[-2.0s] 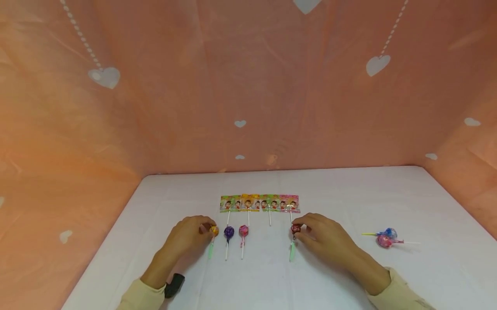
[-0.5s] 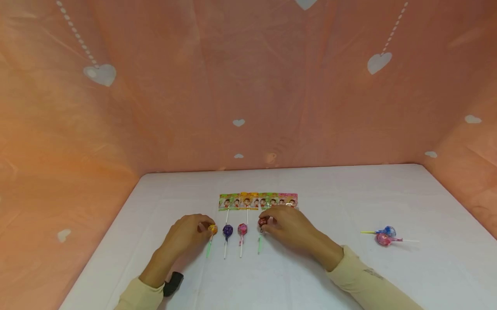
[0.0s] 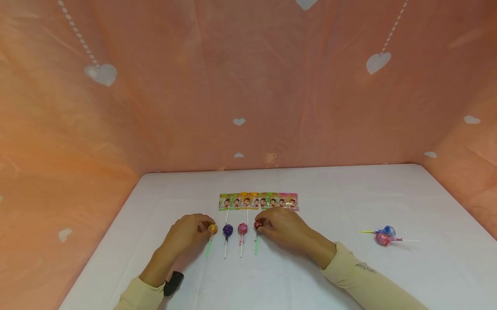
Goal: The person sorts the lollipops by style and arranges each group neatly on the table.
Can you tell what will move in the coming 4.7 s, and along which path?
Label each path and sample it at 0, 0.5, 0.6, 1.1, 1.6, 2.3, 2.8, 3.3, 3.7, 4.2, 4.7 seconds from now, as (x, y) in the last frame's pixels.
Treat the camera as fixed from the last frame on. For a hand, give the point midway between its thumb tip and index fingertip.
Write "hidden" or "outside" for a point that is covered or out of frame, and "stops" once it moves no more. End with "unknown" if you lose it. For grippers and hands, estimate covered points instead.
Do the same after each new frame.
blue lollipop with yellow stick: (387, 231) (387, 231) (387, 231) (387, 231) (387, 231) (387, 231) (387, 231) (387, 231) (387, 231) (387, 231) (378, 225)
right hand: (254, 226) (252, 228) (252, 228) (252, 228) (252, 228) (265, 228) (312, 232) (371, 224) (388, 229) (386, 239) (374, 239)

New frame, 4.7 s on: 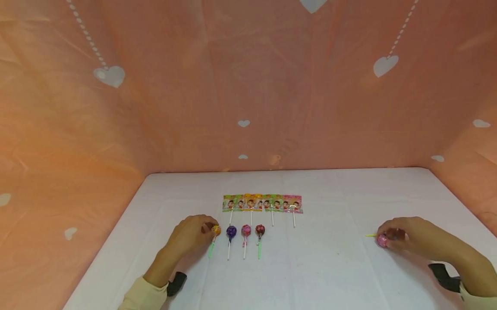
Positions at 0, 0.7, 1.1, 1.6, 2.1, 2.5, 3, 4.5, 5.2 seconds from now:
pink round lollipop: (383, 241) (375, 238) (378, 242) (375, 240) (374, 240) (368, 233) (348, 229) (301, 232) (281, 231)
blue lollipop with yellow stick: (384, 230) (374, 222) (380, 225) stops
right hand: (379, 244) (370, 239) (374, 241) (373, 239) (372, 238) (365, 230) (346, 228) (298, 229) (278, 226)

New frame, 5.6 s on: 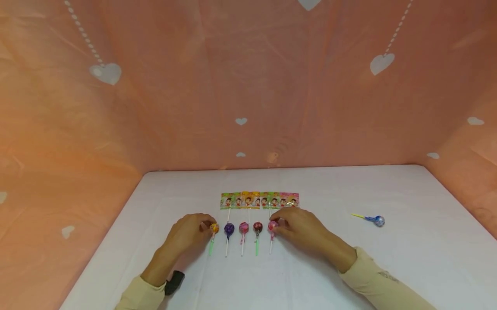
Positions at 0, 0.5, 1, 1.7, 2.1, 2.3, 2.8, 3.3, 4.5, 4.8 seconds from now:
right hand: (269, 226) (267, 228) (266, 228) (268, 227) (267, 228) (266, 227) (266, 227) (285, 225) (370, 215) (374, 218)

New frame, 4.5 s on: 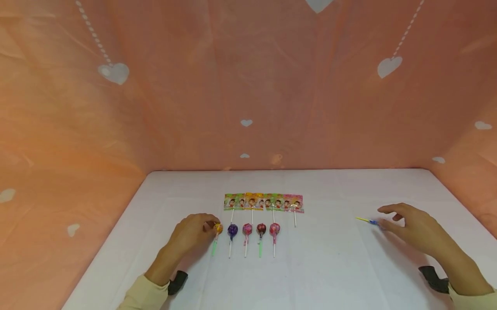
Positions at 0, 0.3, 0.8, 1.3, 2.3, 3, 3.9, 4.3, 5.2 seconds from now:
blue lollipop with yellow stick: (375, 222) (381, 222) (380, 223) (379, 223) (376, 220) (368, 218) (352, 219) (342, 219) (315, 223)
right hand: (375, 219) (378, 222) (380, 224) (379, 223) (375, 221) (364, 217) (349, 216) (339, 216) (312, 220)

